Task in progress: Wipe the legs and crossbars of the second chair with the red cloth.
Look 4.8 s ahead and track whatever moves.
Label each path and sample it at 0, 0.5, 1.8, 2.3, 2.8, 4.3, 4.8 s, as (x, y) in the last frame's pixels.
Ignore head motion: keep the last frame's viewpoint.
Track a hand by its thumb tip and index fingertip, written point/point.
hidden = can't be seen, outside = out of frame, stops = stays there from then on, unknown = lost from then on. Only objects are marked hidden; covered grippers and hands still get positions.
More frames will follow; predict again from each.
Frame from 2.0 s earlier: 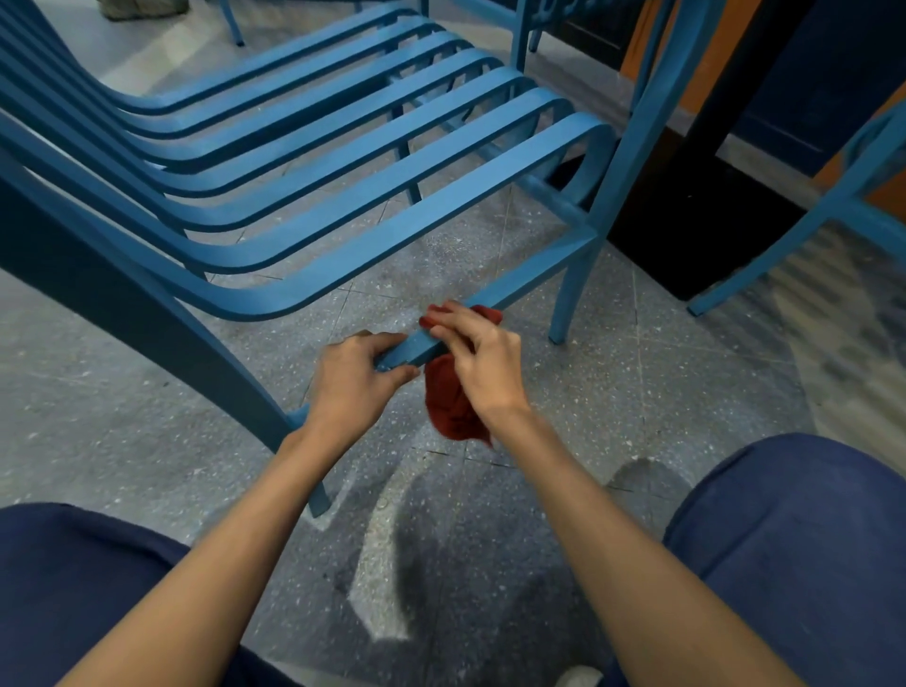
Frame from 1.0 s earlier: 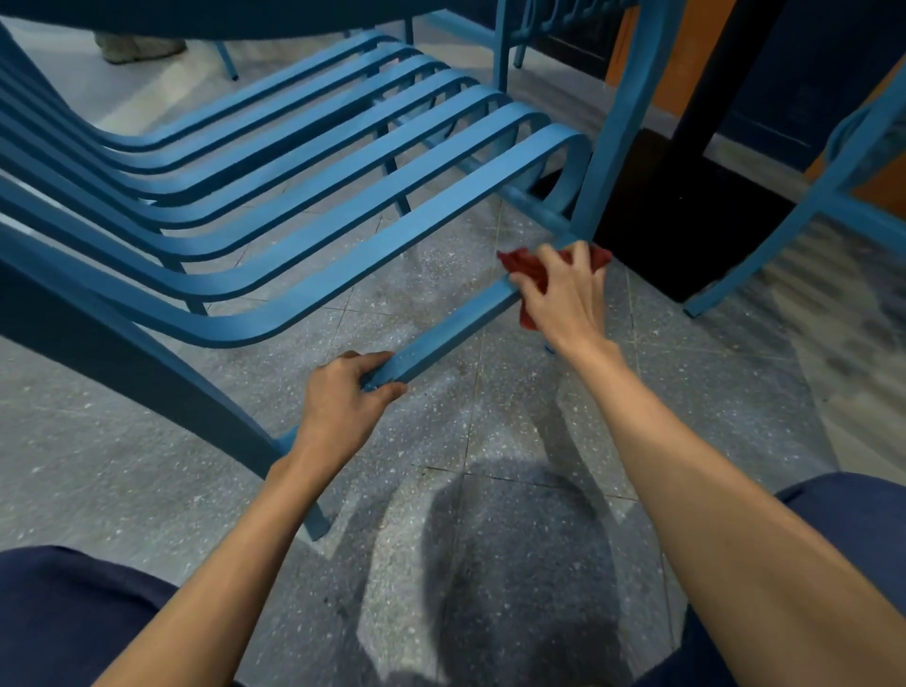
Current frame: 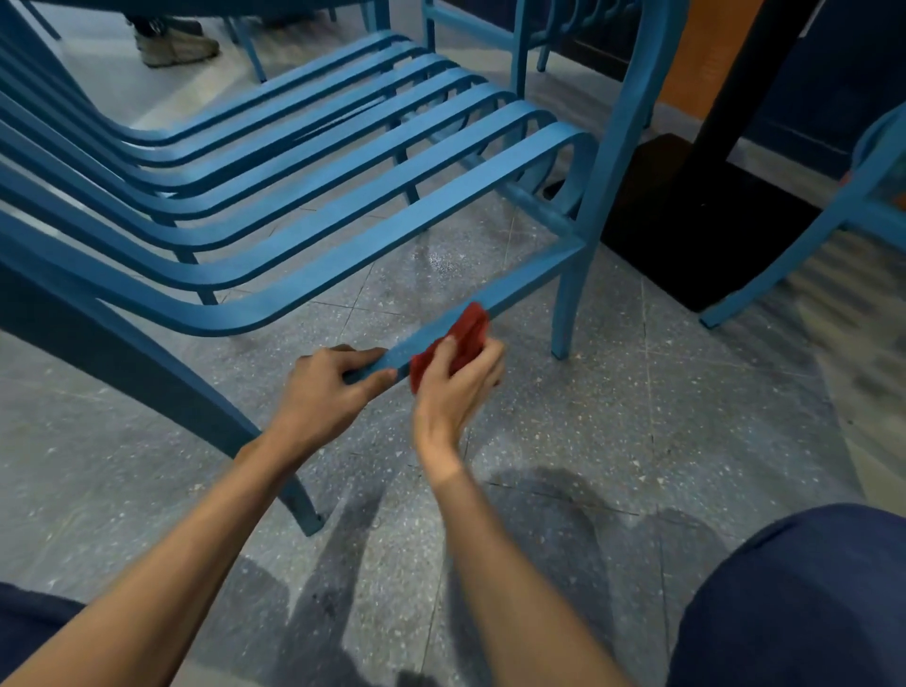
red cloth: (453, 344) (553, 264) (451, 319) (461, 313) (423, 354) (382, 381) (375, 383)
left hand: (399, 364)/(386, 343) (395, 365)/(386, 339) (355, 394)/(346, 366) (356, 392)/(344, 364) (358, 390)/(353, 372) (348, 403)/(349, 382) (310, 481)/(319, 452)
right hand: (454, 338)/(463, 341) (523, 263)/(526, 259) (421, 316)/(426, 308) (435, 307)/(436, 302) (411, 369)/(392, 340) (362, 390)/(344, 368) (355, 379)/(345, 360)

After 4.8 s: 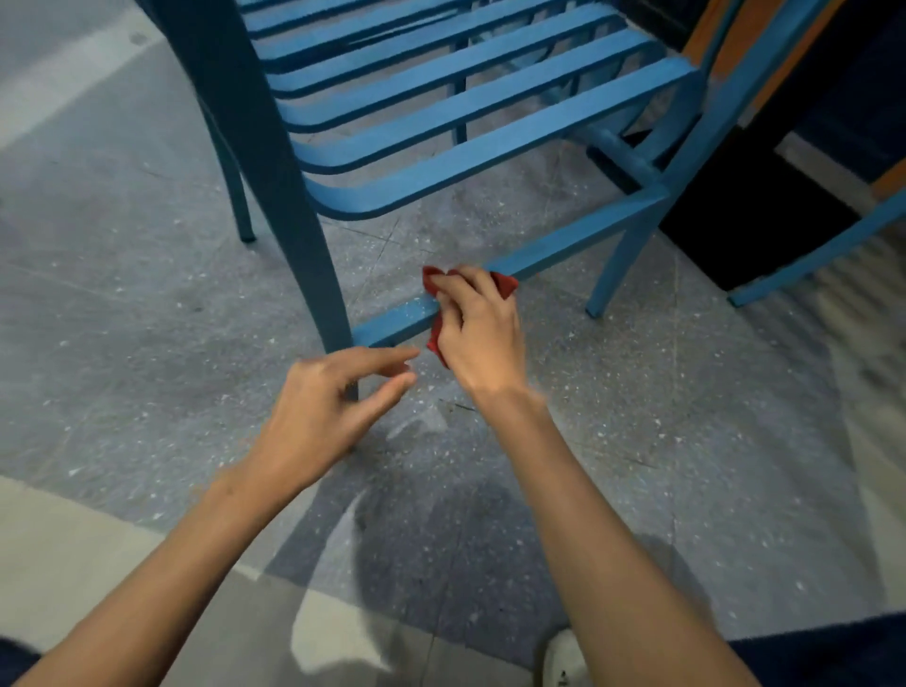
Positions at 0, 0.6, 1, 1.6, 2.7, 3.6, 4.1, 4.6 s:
red cloth: (460, 299) (457, 293) (408, 343) (399, 365) (426, 363) (403, 344) (530, 274) (544, 259)
left hand: (417, 375)/(420, 352) (345, 304)/(339, 279) stops
right hand: (444, 291)/(431, 272) (443, 285)/(434, 266) (399, 347)/(376, 320) (383, 357)/(359, 331) (435, 347)/(437, 340) (380, 339)/(413, 335) (527, 262)/(538, 256) (532, 248)/(545, 251)

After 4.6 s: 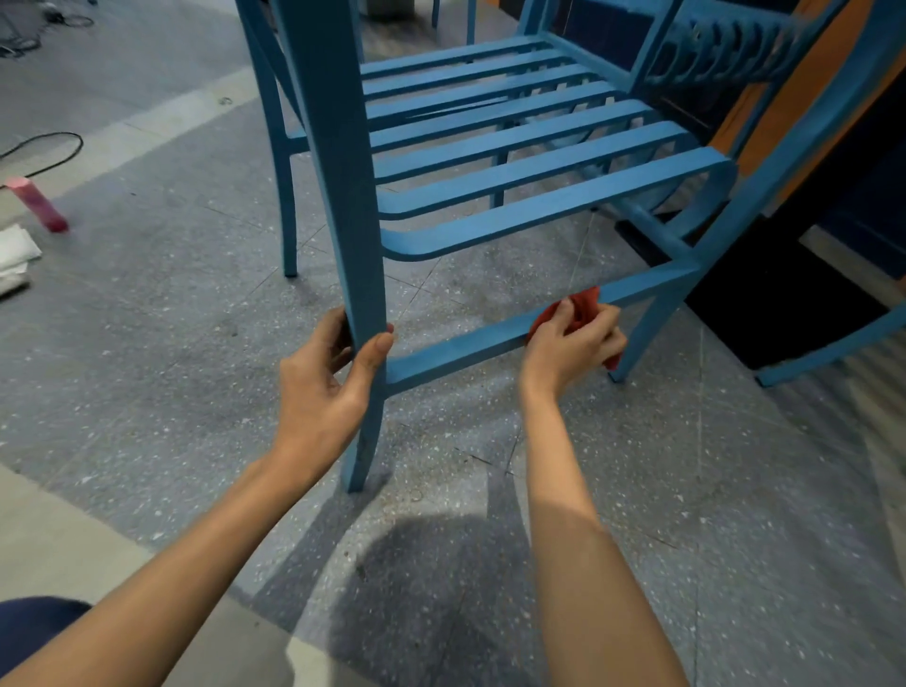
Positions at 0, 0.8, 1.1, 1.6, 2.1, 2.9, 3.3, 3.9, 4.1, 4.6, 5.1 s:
red cloth: (575, 317) (531, 418) (380, 481) (288, 373) (333, 411) (338, 385) (344, 434) (351, 444) (346, 420) (348, 449) (350, 445)
left hand: (389, 331)/(381, 317) (346, 401)/(336, 374) (392, 444)/(379, 417) (309, 354)/(299, 336) (338, 374)/(339, 364) (335, 348)/(340, 342) (336, 401)/(346, 400) (340, 415)/(349, 412) (340, 394)/(350, 393) (339, 423)/(343, 418) (344, 423)/(344, 412)
right hand: (564, 305)/(576, 310) (541, 392)/(532, 386) (391, 435)/(356, 448) (420, 352)/(415, 326) (395, 366)/(367, 377) (396, 366)/(371, 373) (392, 366)/(371, 367) (395, 366)/(373, 366) (393, 366)/(365, 358) (397, 366)/(359, 352) (395, 367)/(366, 356)

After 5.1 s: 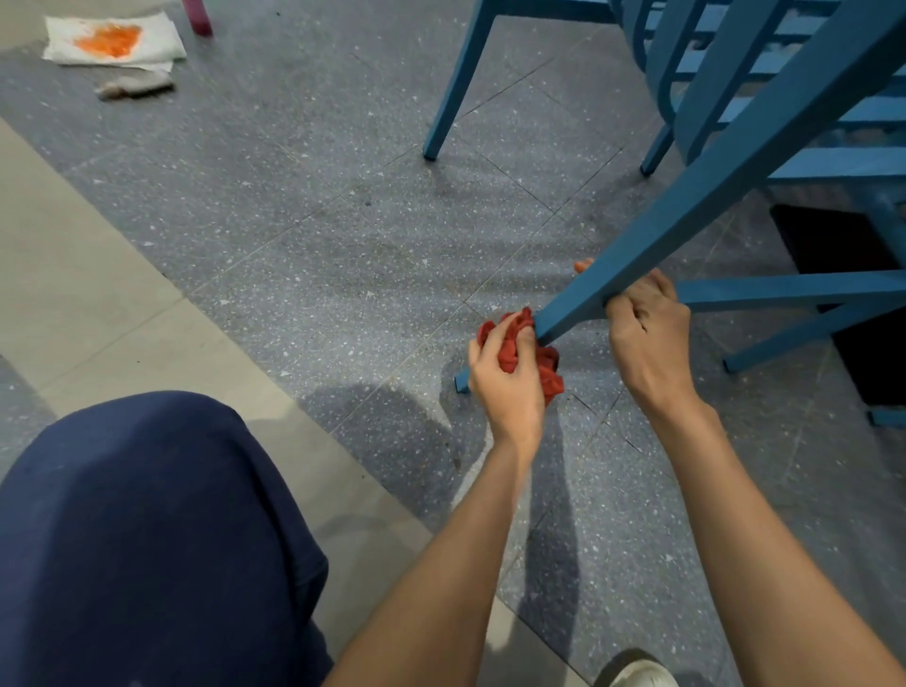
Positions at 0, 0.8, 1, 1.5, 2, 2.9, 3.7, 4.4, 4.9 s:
red cloth: (520, 353) (465, 384) (478, 380) (489, 374) (487, 375) (504, 375) (539, 388) (497, 433) (473, 378)
left hand: (523, 330)/(520, 319) (468, 359)/(473, 352) (478, 356)/(482, 351) (480, 352)/(485, 347) (479, 346)/(480, 345) (497, 349)/(503, 344) (528, 352)/(535, 349) (492, 354)/(482, 356) (510, 331)/(551, 321)
right hand: (624, 292)/(586, 271) (623, 292)/(585, 271) (623, 293)/(584, 275) (622, 290)/(583, 282) (624, 292)/(586, 281) (623, 289)/(583, 275) (630, 301)/(599, 288) (507, 411)/(511, 412) (493, 372)/(488, 364)

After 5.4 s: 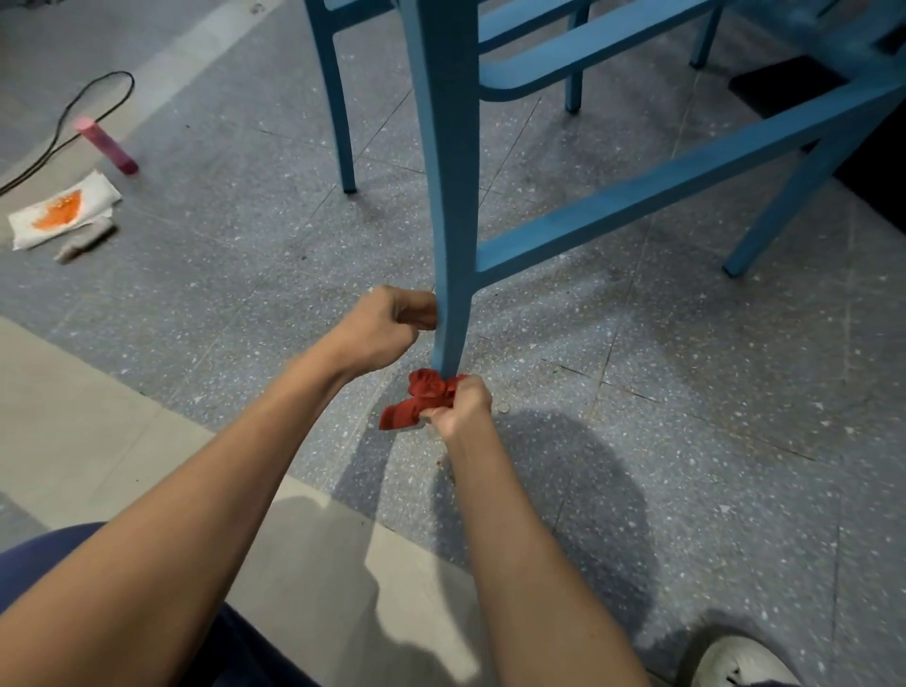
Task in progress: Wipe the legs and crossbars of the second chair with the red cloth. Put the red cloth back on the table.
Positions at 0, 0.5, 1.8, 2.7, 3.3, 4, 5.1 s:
red cloth: (423, 397) (446, 334) (449, 384) (614, 366) (820, 151) hidden hidden
left hand: (397, 339)/(453, 310) (442, 336)/(458, 329) (389, 361)/(451, 309) (588, 392)/(596, 374) (822, 161)/(806, 141) unknown
right hand: (455, 394)/(443, 380) (452, 318)/(465, 304) (444, 381)/(460, 353) (607, 326)/(613, 327) (823, 123)/(836, 103) unknown

